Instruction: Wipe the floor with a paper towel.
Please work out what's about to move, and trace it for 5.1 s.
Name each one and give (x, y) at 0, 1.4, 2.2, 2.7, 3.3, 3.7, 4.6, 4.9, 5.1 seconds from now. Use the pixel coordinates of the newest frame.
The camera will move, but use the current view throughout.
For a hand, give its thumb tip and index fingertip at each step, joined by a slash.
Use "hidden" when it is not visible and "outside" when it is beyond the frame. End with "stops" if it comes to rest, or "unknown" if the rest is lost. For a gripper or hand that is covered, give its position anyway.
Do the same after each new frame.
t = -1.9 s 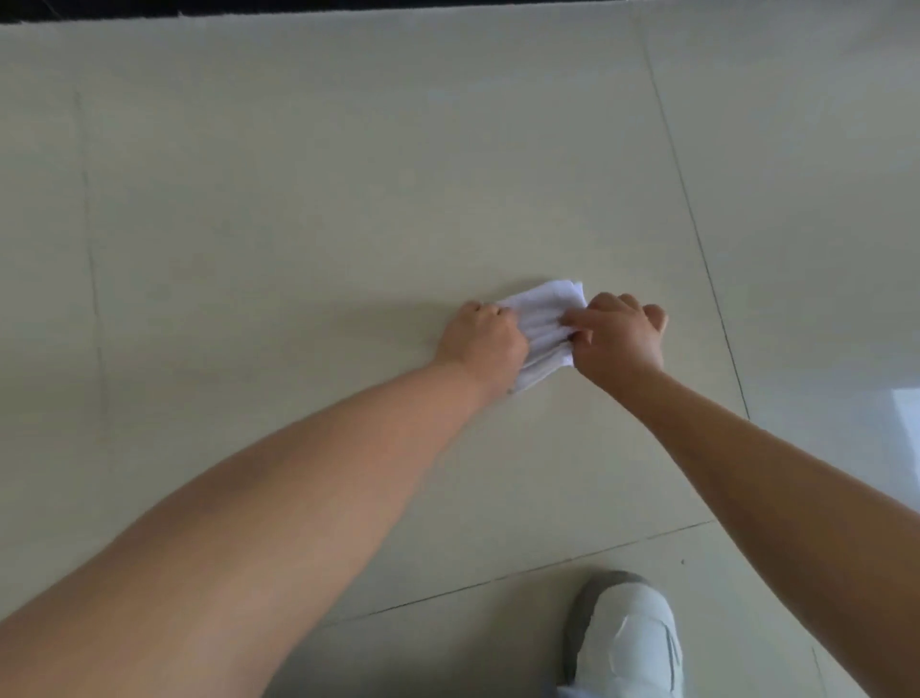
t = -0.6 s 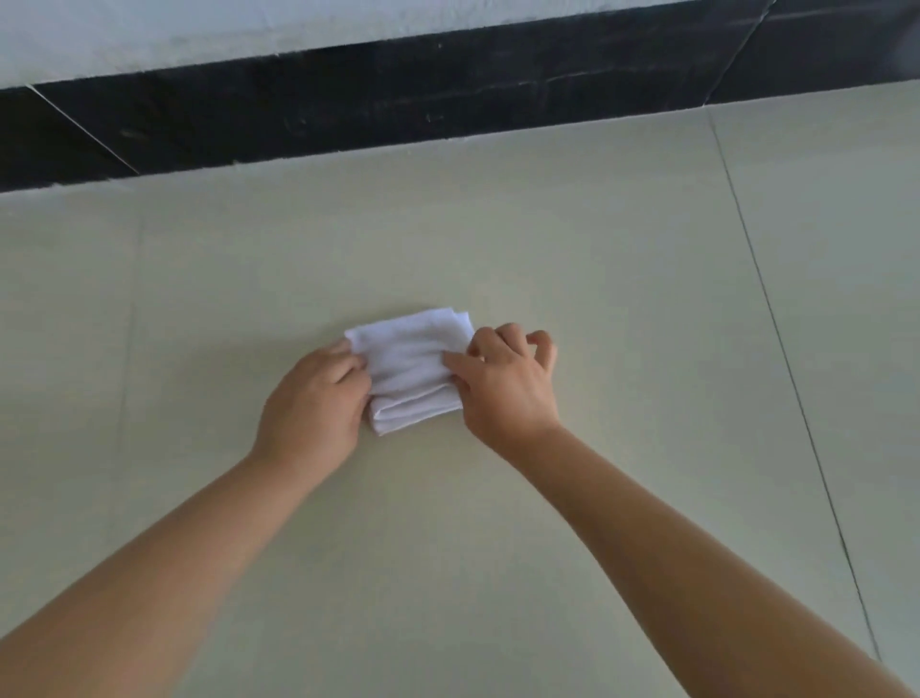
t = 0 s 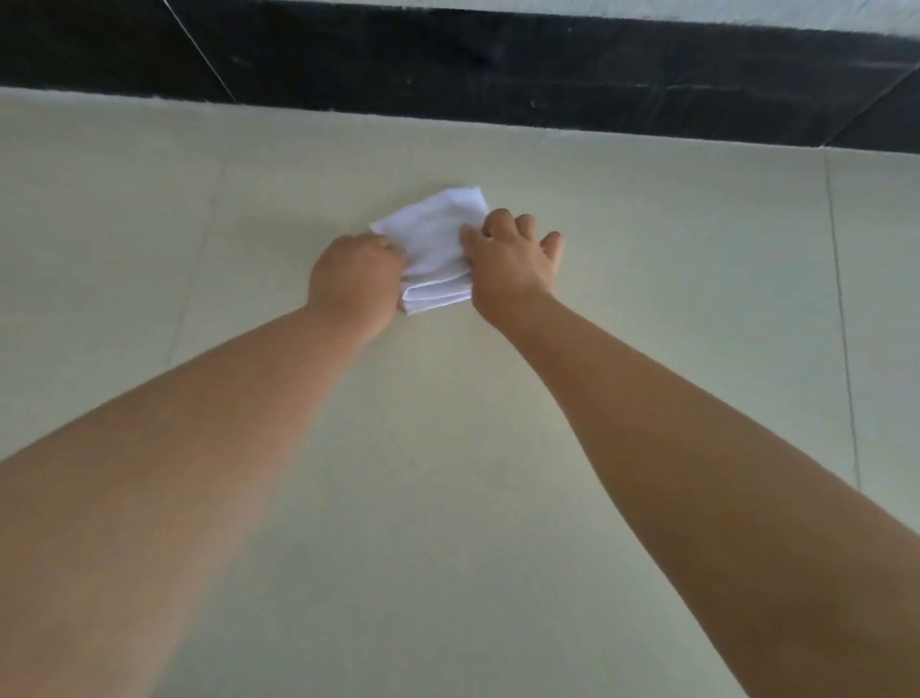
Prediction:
folded white paper towel: (434, 248) outside outside (765, 353) outside (680, 426) outside (867, 510) outside
left hand: (377, 307)/(373, 296) (429, 696)/(460, 676) (821, 680)/(788, 680) (707, 372)/(695, 361) (907, 384)/(889, 366) (628, 449)/(595, 441) outside/(910, 375) (817, 527)/(769, 521) outside
right hand: (490, 260)/(468, 232) outside outside (850, 360)/(807, 350) outside (752, 484)/(739, 465) outside outside/(916, 559) outside

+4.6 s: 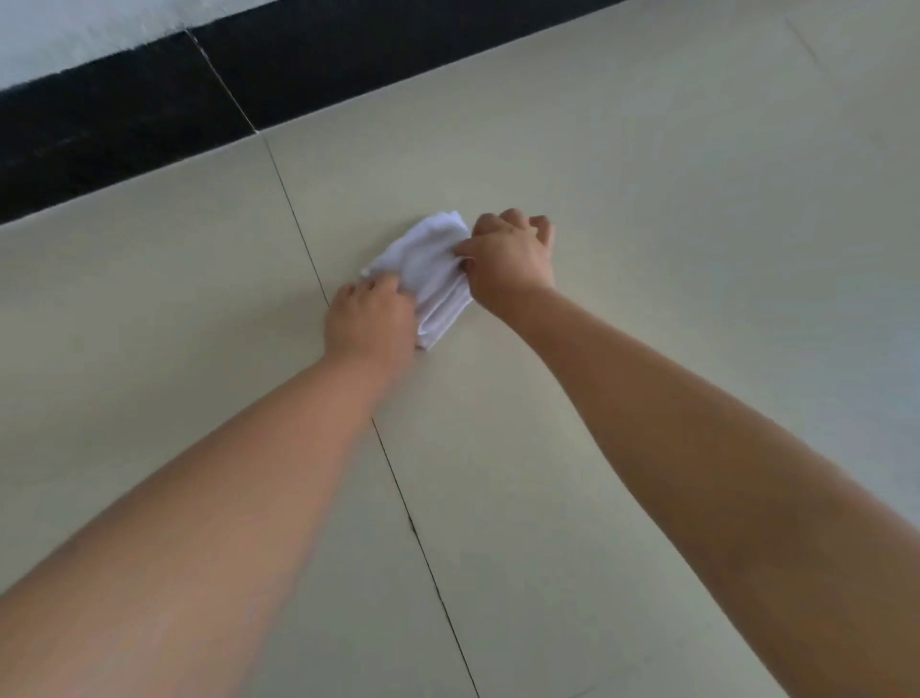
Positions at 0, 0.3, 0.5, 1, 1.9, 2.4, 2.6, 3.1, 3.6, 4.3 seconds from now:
folded white paper towel: (428, 275) (396, 419) (606, 430) (508, 199) (482, 470) (477, 552) (498, 569) (574, 500) (888, 355) (694, 293)
left hand: (392, 306)/(396, 290) (335, 464)/(329, 472) (537, 458)/(520, 478) (465, 214)/(462, 206) (419, 459)/(435, 435) (429, 538)/(443, 506) (453, 562)/(465, 526) (489, 576)/(507, 549) (841, 379)/(813, 397) (658, 330)/(637, 347)
right hand: (476, 255)/(455, 249) (461, 447)/(445, 436) (654, 449)/(637, 443) (561, 196)/(540, 187) (553, 555)/(530, 536) (569, 686)/(546, 667) outside (656, 493)/(635, 490) outside (762, 322)/(761, 312)

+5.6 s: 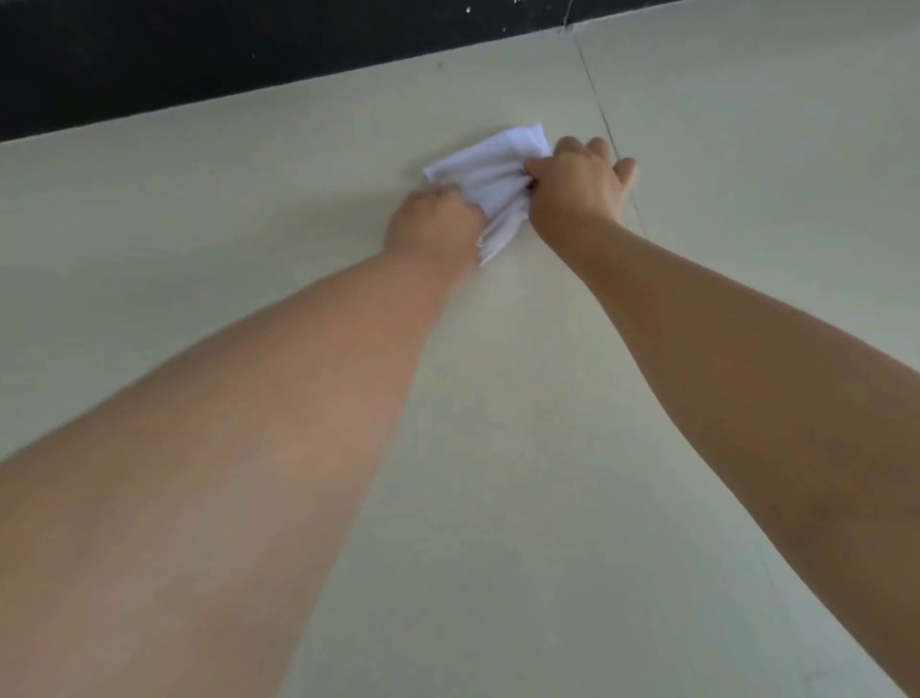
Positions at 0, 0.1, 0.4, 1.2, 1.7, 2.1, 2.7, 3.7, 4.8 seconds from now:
folded white paper towel: (492, 184) (431, 197) (324, 329) (365, 540) (400, 561) (569, 541) (629, 269) (558, 180) (680, 556)
left hand: (463, 216)/(462, 204) (386, 224)/(387, 207) (277, 388)/(279, 363) (305, 521)/(319, 477) (340, 578)/(351, 523) (520, 548)/(518, 509) (593, 298)/(575, 285) (520, 212)/(512, 192) (617, 604)/(592, 608)
right hand: (552, 178)/(529, 171) (491, 188)/(469, 177) (396, 325)/(374, 298) (434, 601)/(412, 568) (472, 581)/(453, 552) (673, 629)/(636, 600) (704, 263)/(668, 249) (622, 164)/(592, 154) (745, 585)/(714, 536)

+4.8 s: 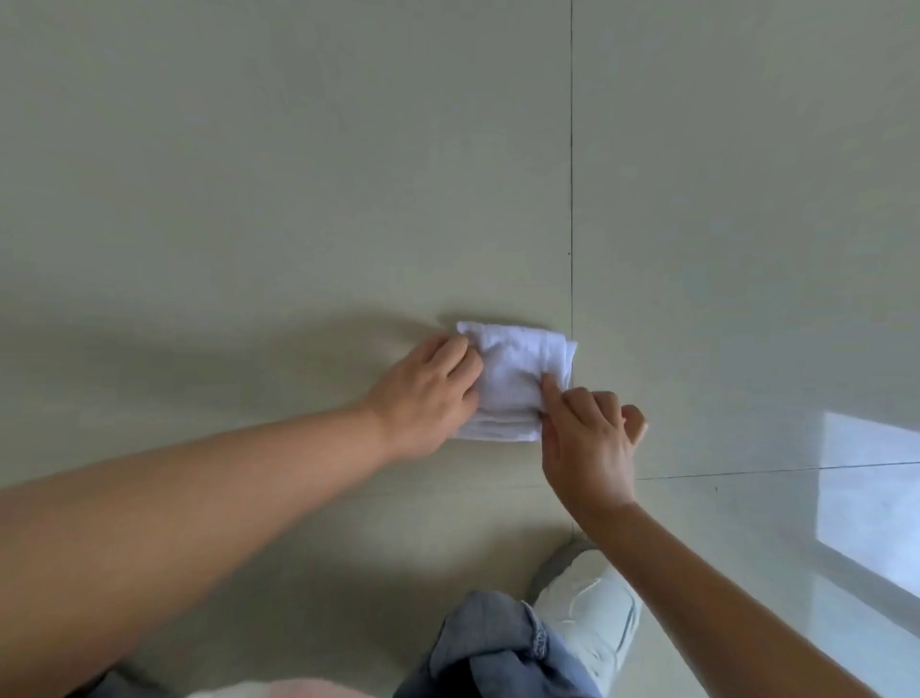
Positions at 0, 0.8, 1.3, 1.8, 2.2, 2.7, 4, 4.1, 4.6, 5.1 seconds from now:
folded white paper towel: (512, 381) (363, 401) (414, 272) (407, 300) (150, 365) hidden hidden hidden hidden hidden
left hand: (443, 398)/(427, 405) (305, 408)/(294, 418) (349, 294)/(328, 288) (320, 343)/(338, 324) outside unknown
right hand: (557, 414)/(550, 378) (431, 418)/(417, 415) (482, 329)/(472, 312) (485, 342)/(465, 327) (370, 492)/(294, 440) unknown

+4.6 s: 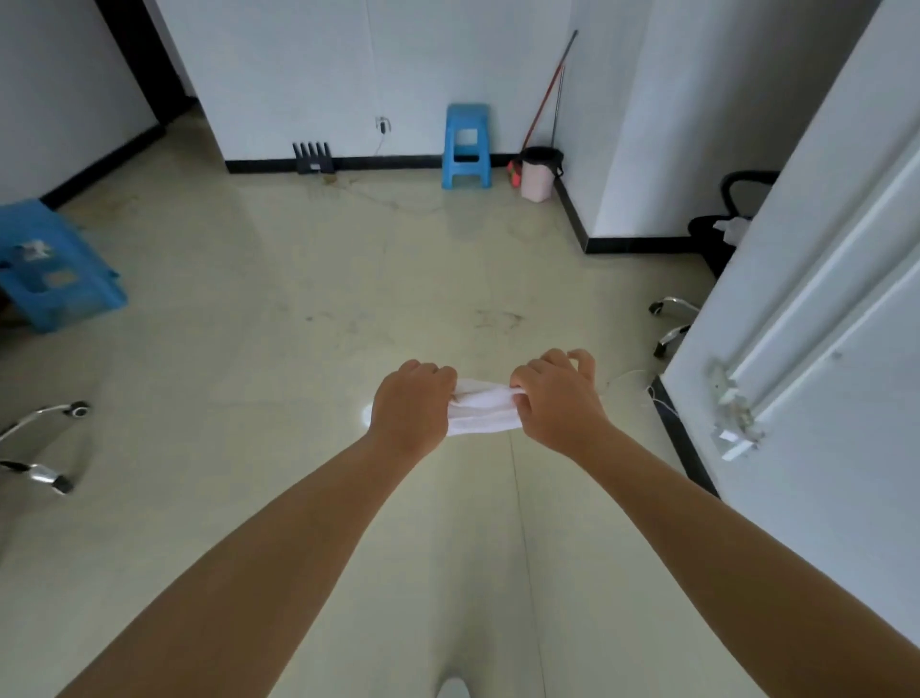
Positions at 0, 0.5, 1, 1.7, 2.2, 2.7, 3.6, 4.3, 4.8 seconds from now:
folded white paper towel: (483, 406) (490, 210) (473, 143) (468, 89) (462, 64) (468, 66) (467, 101) (468, 117) (468, 118)
left hand: (425, 425)/(437, 412) (462, 194)/(467, 196) (452, 129)/(457, 130) (454, 80)/(456, 84) (451, 56)/(451, 60) (460, 58)/(460, 63) (459, 96)/(460, 100) (462, 114)/(461, 118) (459, 113)/(459, 117)
right hand: (523, 389)/(515, 380) (514, 199)/(510, 201) (487, 131)/(486, 134) (478, 81)/(477, 85) (469, 57)/(469, 60) (476, 62)/(476, 66) (473, 100)/(473, 103) (473, 116)/(475, 119) (473, 114)/(474, 117)

